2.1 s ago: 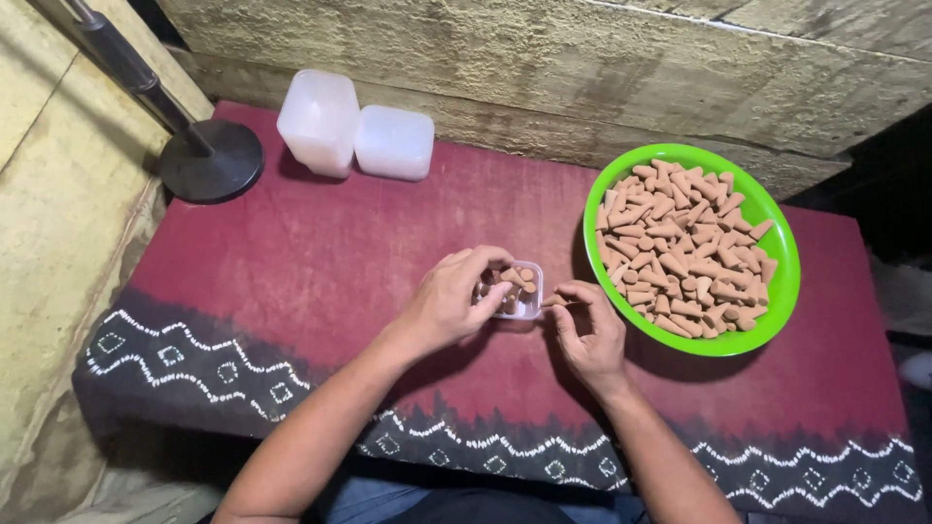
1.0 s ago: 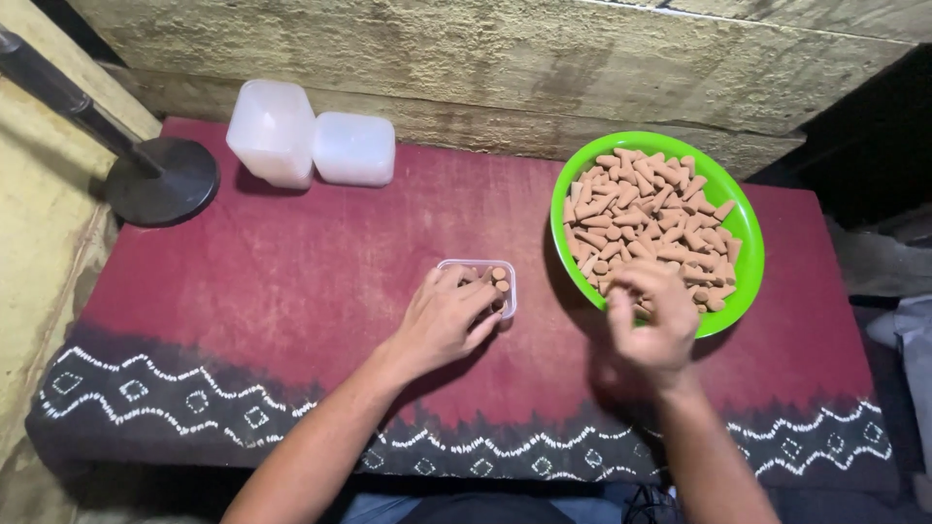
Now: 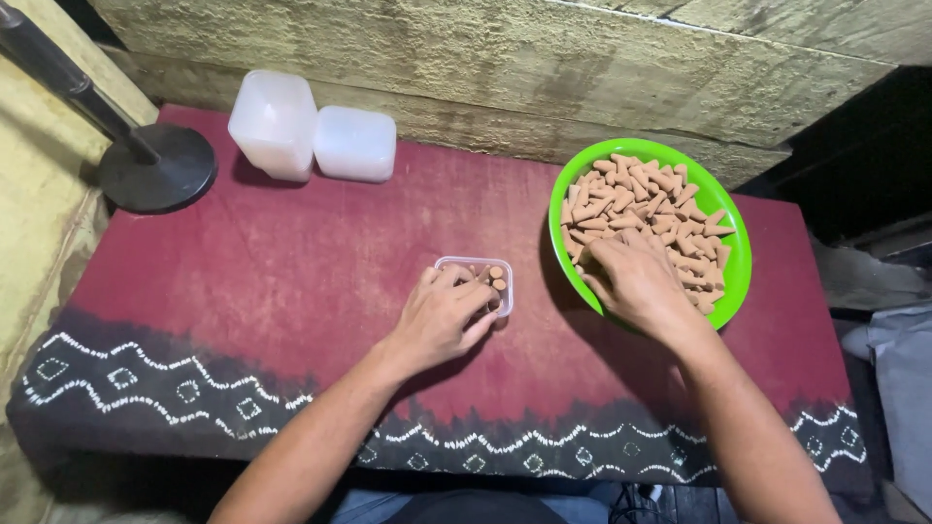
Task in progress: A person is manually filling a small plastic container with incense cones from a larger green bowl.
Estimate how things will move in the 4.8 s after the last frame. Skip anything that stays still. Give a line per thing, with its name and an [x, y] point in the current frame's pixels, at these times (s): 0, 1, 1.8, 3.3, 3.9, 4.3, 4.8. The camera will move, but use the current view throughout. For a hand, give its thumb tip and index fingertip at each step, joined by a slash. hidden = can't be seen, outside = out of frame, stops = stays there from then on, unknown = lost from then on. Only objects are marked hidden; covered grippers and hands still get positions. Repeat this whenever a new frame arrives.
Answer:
brown incense cone: hidden [522, 304] [510, 298] hidden hidden hidden [492, 309]
left hand: [495, 318]/[488, 307] [500, 323]/[490, 312] [498, 324]/[493, 309] [498, 325]/[494, 311] [497, 324]/[495, 309] [499, 323]/[495, 307] [480, 304]/[474, 297]
right hand: [585, 281]/[586, 264] [519, 311]/[515, 293] [509, 300]/[505, 285] [511, 298]/[501, 287] [513, 299]/[504, 292] [515, 300]/[505, 294] [504, 320]/[489, 310]

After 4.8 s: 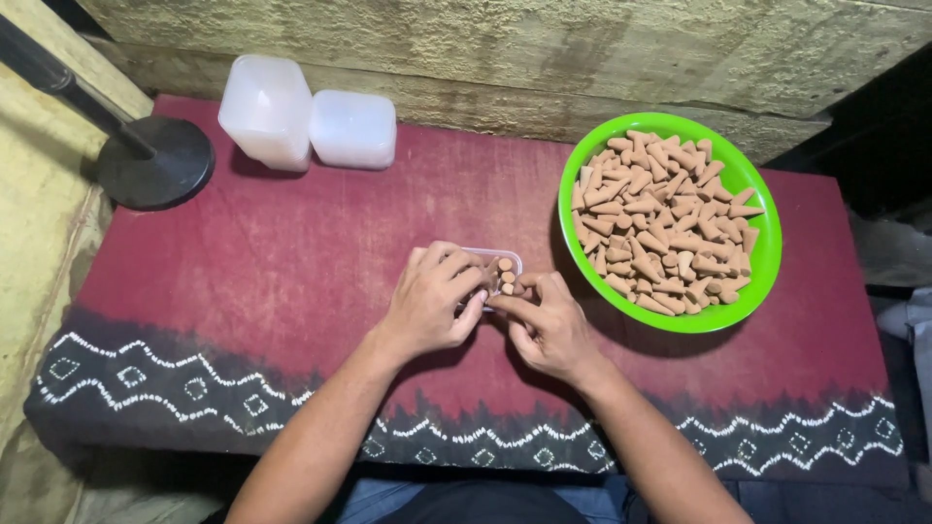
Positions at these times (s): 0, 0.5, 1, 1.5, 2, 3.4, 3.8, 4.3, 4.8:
left hand: [484, 297]/[478, 290] [489, 310]/[491, 292] [496, 315]/[487, 304] [496, 315]/[487, 304] [495, 315]/[488, 304] [491, 294]/[478, 293] [453, 275]/[466, 280] [541, 287]/[541, 284] [610, 206]/[630, 189]
right hand: [510, 313]/[494, 303] [515, 312]/[503, 303] [516, 310]/[507, 302] [517, 311]/[507, 301] [516, 311]/[509, 300] [523, 307]/[521, 306] [549, 329]/[545, 315] [640, 277]/[670, 210] [664, 161]/[663, 133]

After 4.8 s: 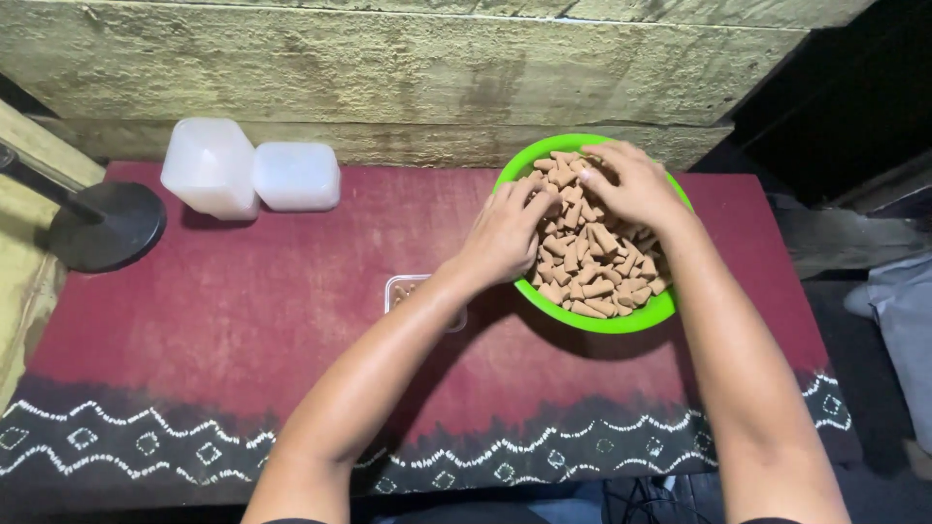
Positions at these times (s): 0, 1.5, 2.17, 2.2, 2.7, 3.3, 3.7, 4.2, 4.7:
left hand: [537, 221]/[552, 204] [588, 274]/[593, 245] [598, 260]/[608, 221] [599, 256]/[608, 218] [549, 199]/[558, 172] [574, 258]/[590, 233] [572, 279]/[580, 248] [597, 281]/[598, 257] [573, 222]/[570, 194]
right hand: [584, 175]/[581, 151] [637, 318]/[636, 300] [642, 252]/[633, 265] [640, 253]/[632, 267] [622, 263]/[621, 254] [629, 266]/[631, 238] [613, 274]/[618, 240] [610, 272]/[619, 261] [643, 260]/[648, 253]

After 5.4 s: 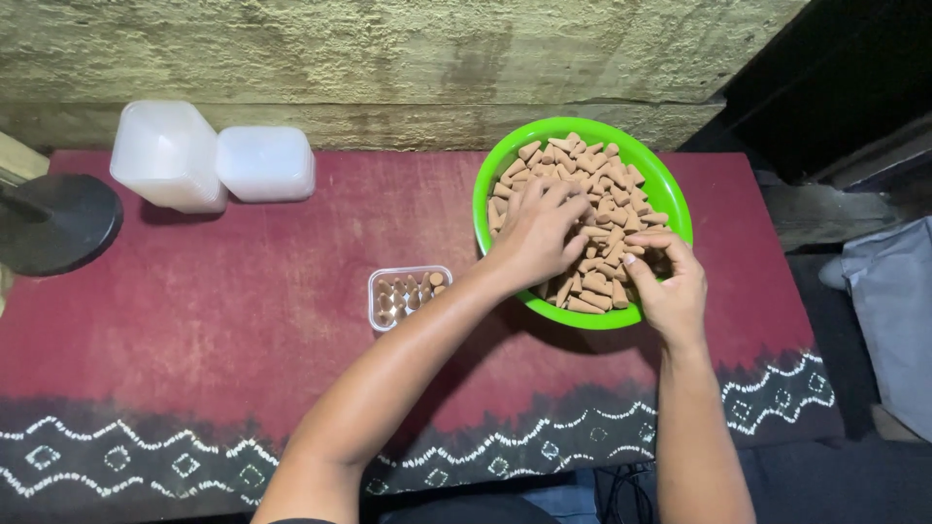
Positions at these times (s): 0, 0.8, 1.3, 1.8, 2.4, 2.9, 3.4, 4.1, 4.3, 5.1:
brown incense cone: hidden [379, 256] [374, 281] [383, 287] hidden hidden hidden hidden hidden hidden
brown incense cone: [633, 249] [548, 219] [413, 277] [402, 283] stops
left hand: [583, 242]/[583, 224] [376, 257]/[375, 236] [386, 285]/[378, 275] [387, 292]/[378, 282] [393, 294]/[385, 285] [391, 294]/[384, 288] [389, 294]/[379, 289] [380, 287]/[368, 285] stops
right hand: [627, 255]/[633, 237] [559, 223]/[557, 205] [420, 278]/[406, 257] [403, 291]/[400, 279] [404, 292]/[405, 283] stops

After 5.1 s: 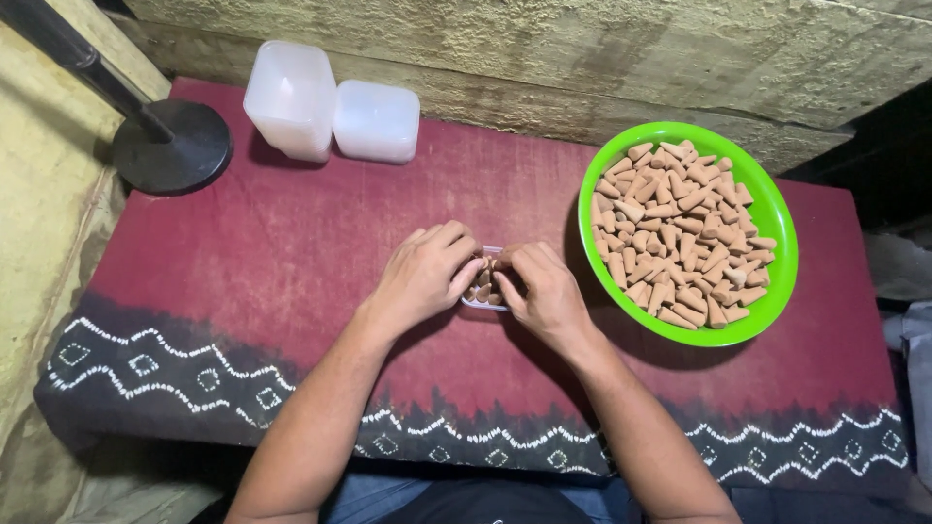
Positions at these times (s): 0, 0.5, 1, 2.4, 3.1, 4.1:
brown incense cone: hidden hidden hidden [658, 229] [889, 215] [855, 210]
left hand: [479, 266]/[467, 263] [479, 264]/[467, 260] [448, 245]/[465, 240] [436, 235]/[454, 238] [688, 329]/[713, 292] [720, 347]/[755, 306]
right hand: [497, 274]/[500, 270] [500, 270]/[502, 267] [544, 270]/[532, 265] [657, 237]/[665, 219] [881, 220]/[873, 224] [849, 216]/[849, 223]

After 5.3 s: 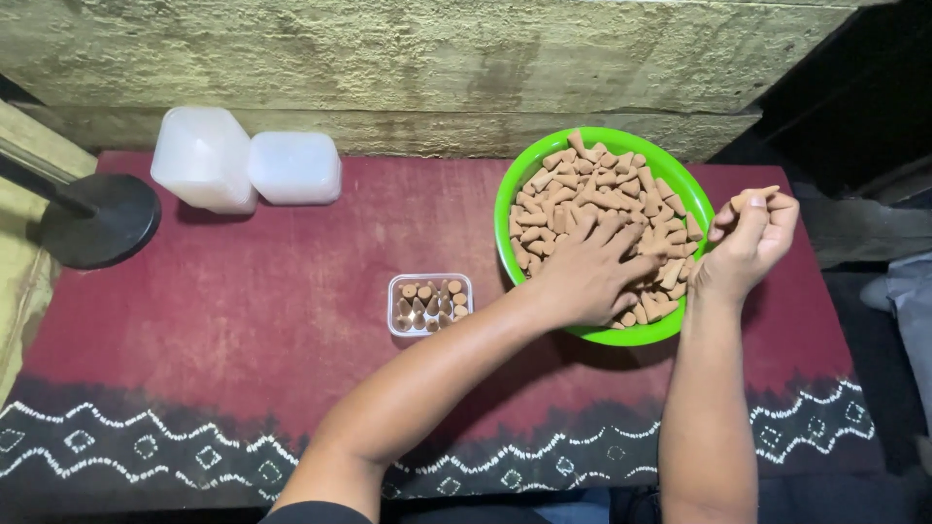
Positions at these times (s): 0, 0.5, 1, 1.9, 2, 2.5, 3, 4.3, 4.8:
brown incense cone: [759, 194] [749, 193] [725, 192] [712, 194] [710, 194] [634, 208] stops
left hand: [636, 296]/[660, 257] [596, 296]/[615, 268] [589, 209]/[593, 192] [615, 206]/[623, 187] [606, 206]/[614, 198] [615, 200]/[626, 188] [614, 206]/[629, 194] stops
right hand: [758, 198]/[755, 207] [748, 197]/[745, 206] [725, 193]/[725, 201] [717, 199]/[702, 200] [715, 199]/[700, 200] [649, 208]/[652, 192] [643, 212]/[646, 205] stops

